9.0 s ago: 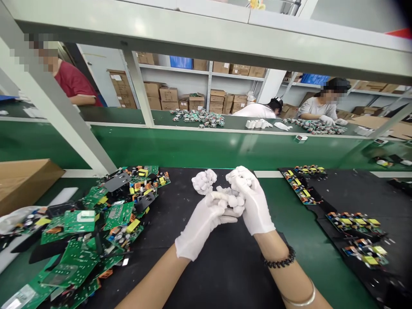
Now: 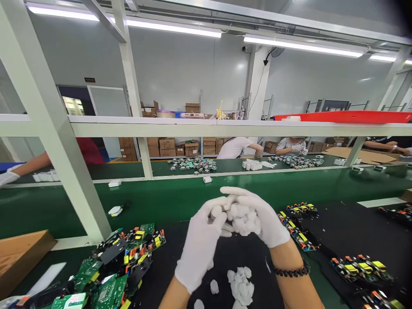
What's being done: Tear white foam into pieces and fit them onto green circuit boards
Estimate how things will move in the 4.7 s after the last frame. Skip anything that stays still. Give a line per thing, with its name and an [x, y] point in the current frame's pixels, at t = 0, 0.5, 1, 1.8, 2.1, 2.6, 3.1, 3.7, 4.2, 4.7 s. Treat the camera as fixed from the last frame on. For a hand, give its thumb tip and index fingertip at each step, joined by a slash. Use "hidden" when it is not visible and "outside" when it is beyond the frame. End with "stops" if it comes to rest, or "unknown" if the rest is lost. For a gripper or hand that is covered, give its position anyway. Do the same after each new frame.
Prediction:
white foam clump: [243, 218] [239, 221] [220, 210] [211, 215] [220, 210] [219, 208] [242, 219] [235, 230] [238, 257] [214, 213]
left hand: [228, 210]/[227, 200] [208, 261]/[203, 261] [227, 207]/[227, 206] [221, 212]/[219, 208] [216, 208]/[218, 200] [212, 200]/[214, 204] [224, 205]/[221, 199] [196, 200]/[201, 197] [199, 240]/[193, 245] [223, 212]/[220, 202]
right hand: [238, 198]/[224, 191] [233, 200]/[223, 195] [219, 200]/[219, 183] [222, 202]/[212, 192] [235, 191]/[220, 186] [235, 192]/[222, 183] [229, 196]/[226, 194] [216, 222]/[212, 217] [219, 258]/[212, 252] [221, 199]/[218, 196]

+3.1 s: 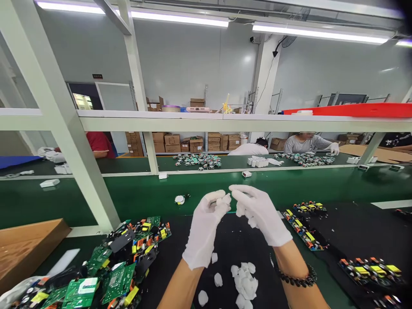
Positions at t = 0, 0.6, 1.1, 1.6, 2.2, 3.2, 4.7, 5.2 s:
white foam clump: [248, 215] [243, 225] [244, 253] [220, 207] [249, 195] [234, 205] [247, 226] [255, 219]
left hand: [229, 200]/[226, 194] [200, 195]/[205, 192] [203, 234]/[197, 238] [227, 207]/[225, 197] [234, 238]/[238, 227] [222, 199]/[221, 191] [253, 258]/[256, 225] [228, 212]/[230, 209]
right hand: [234, 192]/[230, 189] [221, 217]/[217, 212] [223, 252]/[215, 247] [226, 194]/[222, 191] [251, 183]/[245, 180] [237, 206]/[234, 200] [256, 237]/[246, 223] [264, 218]/[241, 203]

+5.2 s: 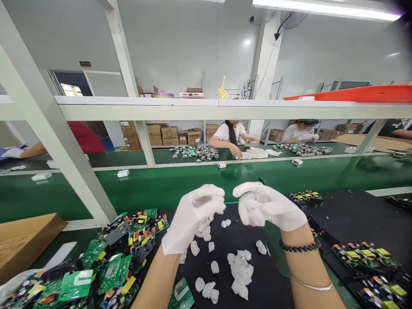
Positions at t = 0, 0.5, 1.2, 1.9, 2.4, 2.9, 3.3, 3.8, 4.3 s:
white foam clump: [250, 210] [240, 198] [231, 213] [227, 204] [248, 198] [234, 199] [222, 200] [213, 198] [244, 186]
left hand: [222, 204]/[224, 201] [233, 220]/[212, 173] [226, 223]/[239, 203] [231, 214]/[233, 196] [205, 184]/[208, 183] [216, 188]/[218, 195] [217, 188]/[216, 200] [207, 187]/[211, 189] [207, 194]/[209, 195]
right hand: [260, 209]/[236, 194] [238, 205]/[231, 186] [236, 215]/[230, 204] [230, 204]/[230, 196] [247, 195]/[241, 190] [237, 209]/[233, 201] [218, 203]/[217, 196] [218, 196]/[217, 192] [241, 192]/[243, 188]

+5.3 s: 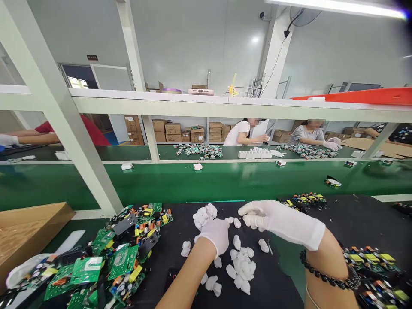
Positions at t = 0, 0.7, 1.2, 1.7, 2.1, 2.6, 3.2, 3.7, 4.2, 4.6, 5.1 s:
small white foam piece: [263, 245] [263, 245] [263, 245] [263, 245] [263, 245] [263, 245] [254, 235] [242, 232] [242, 232] hidden hidden
left hand: [221, 244]/[228, 235] [234, 225]/[231, 221] [252, 217]/[249, 210] [252, 215]/[246, 213] [230, 221]/[232, 214] [235, 231]/[231, 230] [248, 237]/[248, 232] [201, 237]/[202, 228] [224, 228]/[224, 233] [229, 245]/[236, 242] [252, 229]/[249, 228]
right hand: [247, 221]/[240, 216] [255, 216]/[248, 212] [271, 209]/[259, 205] [276, 206]/[265, 200] [277, 207]/[264, 200] [277, 207]/[266, 202] [280, 205]/[269, 199] [279, 207]/[269, 201] [281, 207]/[270, 201] [284, 206]/[273, 201] [287, 205]/[274, 200]

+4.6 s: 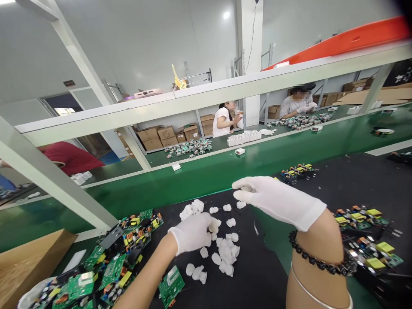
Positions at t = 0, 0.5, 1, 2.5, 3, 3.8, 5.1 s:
cluster of white foam lumps: [227, 253] [227, 253] [227, 253] [227, 253] [227, 253] [248, 304] [234, 305]
left hand: [208, 238]/[216, 233] [230, 218]/[229, 217] [237, 207]/[241, 206] [236, 235]/[239, 232] [251, 236]/[260, 230] [258, 289]/[260, 278] [227, 245]/[242, 237]

